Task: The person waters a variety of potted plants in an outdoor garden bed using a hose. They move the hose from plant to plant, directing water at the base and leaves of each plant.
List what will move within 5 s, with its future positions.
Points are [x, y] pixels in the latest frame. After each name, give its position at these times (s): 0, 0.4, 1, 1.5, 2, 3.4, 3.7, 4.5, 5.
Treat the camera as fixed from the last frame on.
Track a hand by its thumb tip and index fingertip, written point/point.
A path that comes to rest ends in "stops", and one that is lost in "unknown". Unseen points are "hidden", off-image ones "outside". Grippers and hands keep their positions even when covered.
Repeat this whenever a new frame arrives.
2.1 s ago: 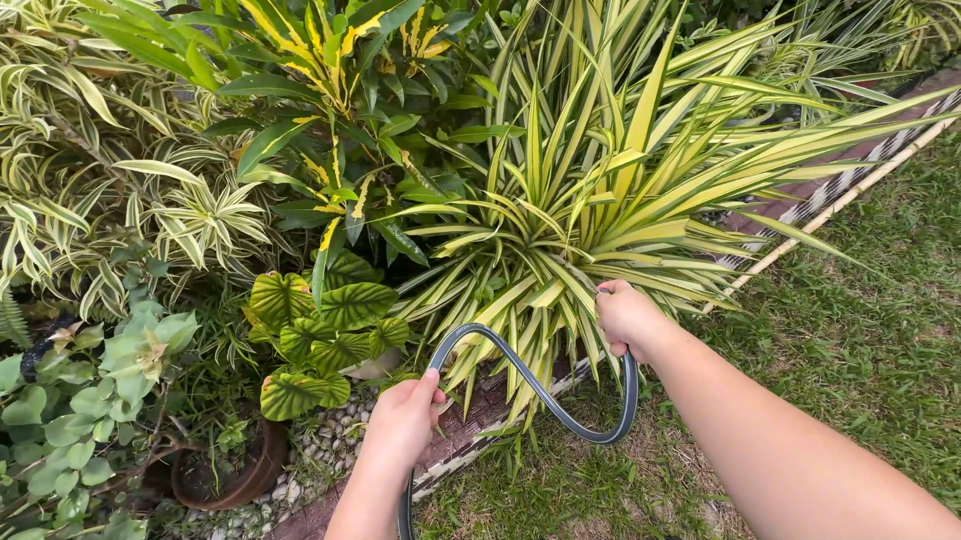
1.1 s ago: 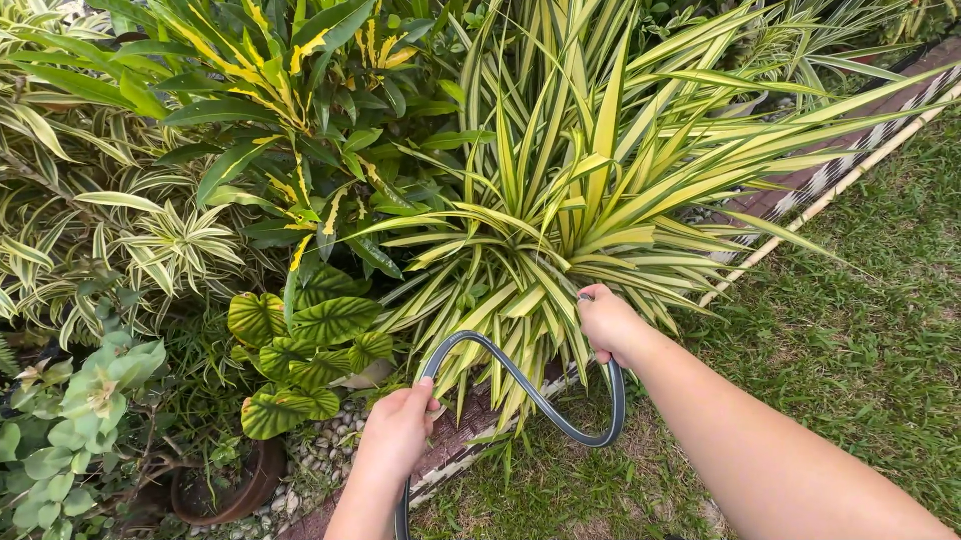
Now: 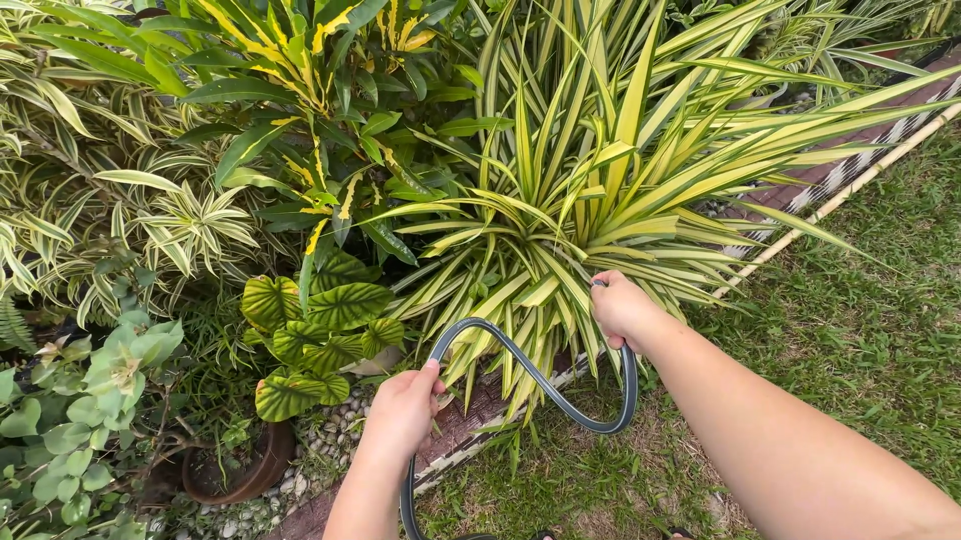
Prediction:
dark gray garden hose: [539, 378] [536, 377] [533, 377] [529, 382] [528, 385] [532, 388] [531, 388] [516, 389] [515, 389]
left hand: [432, 361]/[443, 392] [431, 358]/[440, 391] [427, 359]/[439, 388] [425, 363]/[434, 393] [422, 366]/[430, 395] [425, 366]/[434, 397] [424, 368]/[432, 399] [408, 377]/[419, 406] [409, 376]/[419, 407]
right hand: [602, 289]/[590, 286] [602, 290]/[589, 285] [599, 293]/[588, 292] [590, 301]/[581, 299] [589, 306]/[578, 300] [592, 308]/[580, 302] [593, 308]/[582, 301] [569, 306]/[558, 305] [568, 308]/[557, 307]

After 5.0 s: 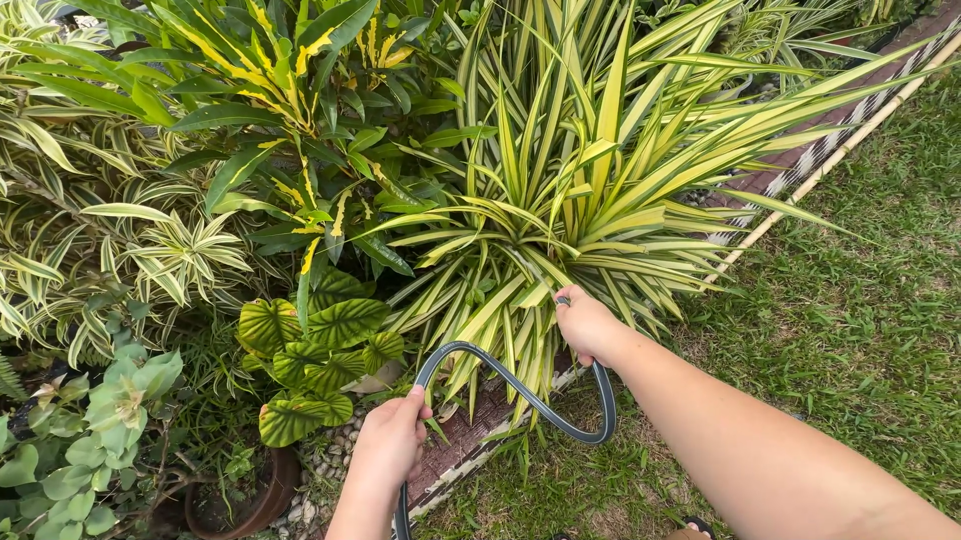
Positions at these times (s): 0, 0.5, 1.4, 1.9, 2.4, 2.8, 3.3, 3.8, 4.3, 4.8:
dark gray garden hose: [522, 390] [521, 389] [530, 397] [526, 401] [523, 403] [538, 404] [614, 396] [754, 344] outside outside
left hand: [416, 387]/[429, 416] [414, 386]/[427, 415] [419, 386]/[431, 417] [414, 390]/[426, 420] [411, 393]/[423, 422] [425, 386]/[436, 417] [491, 366]/[502, 401] [619, 318]/[619, 354] [838, 312]/[847, 357] [927, 260]/[942, 294]
right hand: [566, 306]/[555, 306] [565, 304]/[555, 303] [576, 304]/[565, 301] [573, 307]/[562, 307] [574, 309]/[564, 308] [586, 312]/[577, 308] [634, 318]/[623, 312] [747, 275]/[722, 274] outside/[909, 239] outside

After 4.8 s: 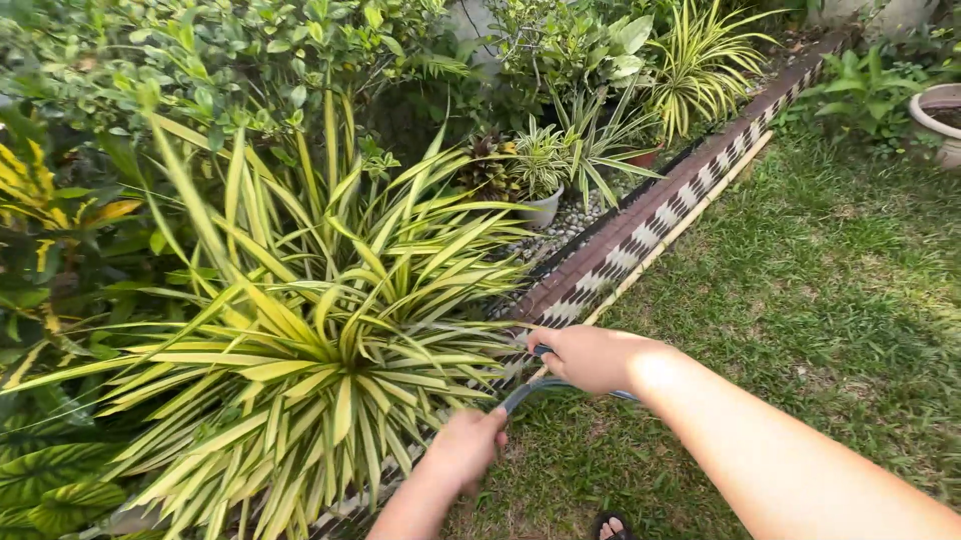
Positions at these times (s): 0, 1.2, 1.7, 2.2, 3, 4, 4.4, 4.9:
dark gray garden hose: [559, 382] [722, 137] [692, 114] [573, 180] [557, 168] [549, 134] [543, 134] [542, 140]
left hand: [501, 410]/[502, 446] [704, 231]/[688, 214] [641, 172]/[662, 181] [539, 218]/[558, 227] [510, 217]/[529, 225] [511, 201]/[528, 210] [500, 197]/[516, 206] [498, 206]/[514, 215]
right hand: [549, 358]/[532, 350] [629, 179]/[608, 184] [611, 149]/[596, 160] [523, 162]/[515, 172] [495, 130]/[490, 144] [483, 90]/[474, 106] [477, 86]/[470, 105] [473, 93]/[467, 109]

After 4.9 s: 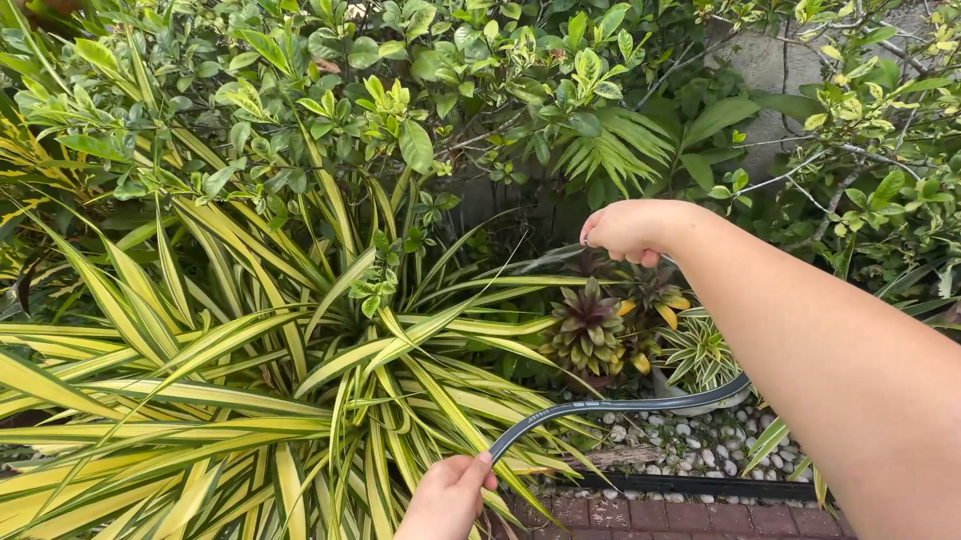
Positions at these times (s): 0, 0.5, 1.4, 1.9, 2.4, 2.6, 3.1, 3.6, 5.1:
dark gray garden hose: [656, 403] [646, 401] [635, 414] [633, 414] [631, 397] [630, 388] [632, 379] [638, 381] [631, 477]
left hand: [487, 452]/[495, 492] [473, 439]/[483, 476] [416, 381]/[431, 417] [411, 377]/[426, 413] [413, 376]/[426, 411] [410, 370]/[425, 406] [416, 362]/[428, 399] [424, 362]/[435, 398] [453, 410]/[458, 444]
right hand: [600, 235]/[584, 249] [597, 237]/[576, 251] [601, 265]/[586, 278] [603, 265]/[590, 277] [604, 243]/[586, 255] [596, 238]/[579, 248] [597, 233]/[581, 247] [612, 231]/[589, 242] [661, 330]/[655, 325]

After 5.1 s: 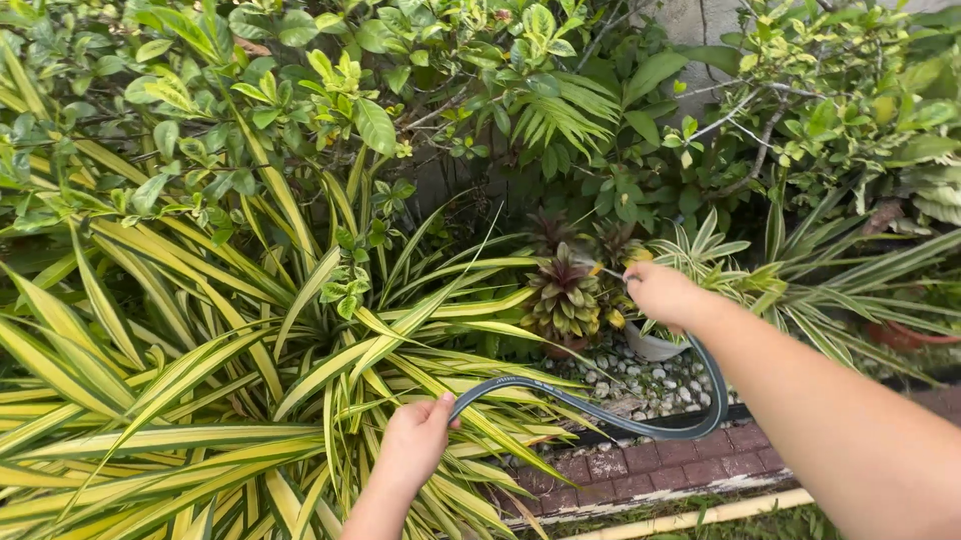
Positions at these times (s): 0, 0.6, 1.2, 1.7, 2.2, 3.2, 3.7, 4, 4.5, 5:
dark gray garden hose: [634, 426] [638, 521] outside outside outside outside outside [713, 538] outside outside
left hand: [450, 398]/[462, 431] [516, 426]/[520, 470] [580, 478]/[584, 510] [596, 502]/outside [606, 515]/outside [629, 483]/[636, 522] [585, 506]/[579, 501] [555, 485]/[546, 459] [546, 476]/[530, 450] [543, 484]/[533, 467]
right hand: [637, 283]/[629, 280] [668, 423]/[655, 409] [711, 455]/[691, 443] [726, 465]/[704, 451] [746, 476]/[722, 464] [757, 466]/[732, 453] [744, 468]/[721, 453] [732, 459]/[713, 445] [727, 468]/[711, 452] [722, 473]/[705, 455]

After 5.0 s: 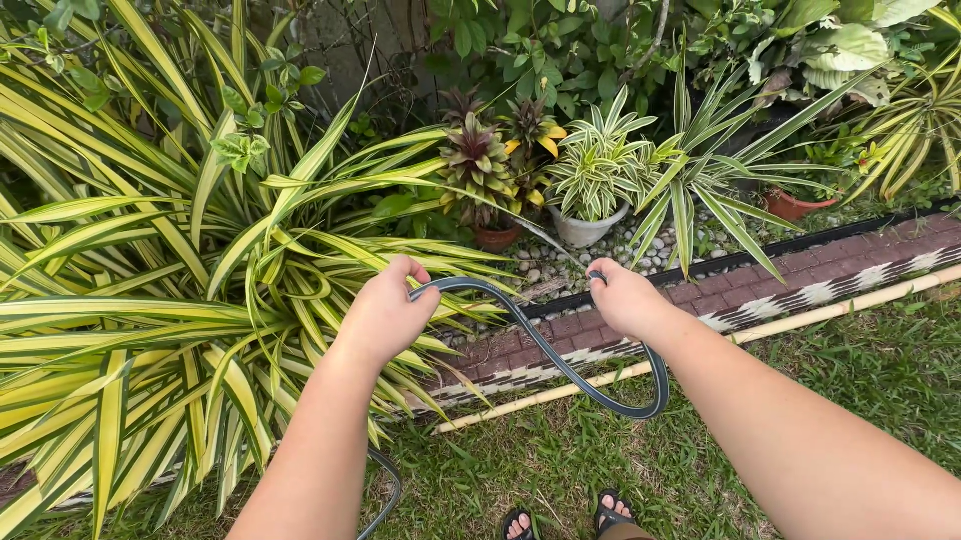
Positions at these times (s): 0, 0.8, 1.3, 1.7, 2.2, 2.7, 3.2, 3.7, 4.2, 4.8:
dark gray garden hose: [557, 361] [550, 373] [550, 373] [549, 376] [548, 378] [544, 381] [545, 381] [563, 375] [659, 355] [742, 316]
left hand: [433, 299]/[428, 292] [424, 313]/[417, 307] [421, 313]/[414, 307] [417, 318]/[412, 312] [414, 323]/[410, 317] [408, 327]/[404, 321] [412, 329]/[410, 323] [429, 323]/[428, 318] [542, 293]/[533, 289] [625, 284]/[613, 281]
right hand: [594, 290]/[586, 284] [586, 292]/[578, 289] [587, 289]/[581, 286] [586, 290]/[579, 289] [585, 292]/[577, 289] [577, 295]/[570, 291] [579, 299]/[570, 294] [607, 287]/[598, 284] [692, 260]/[680, 261] [736, 231]/[720, 231]

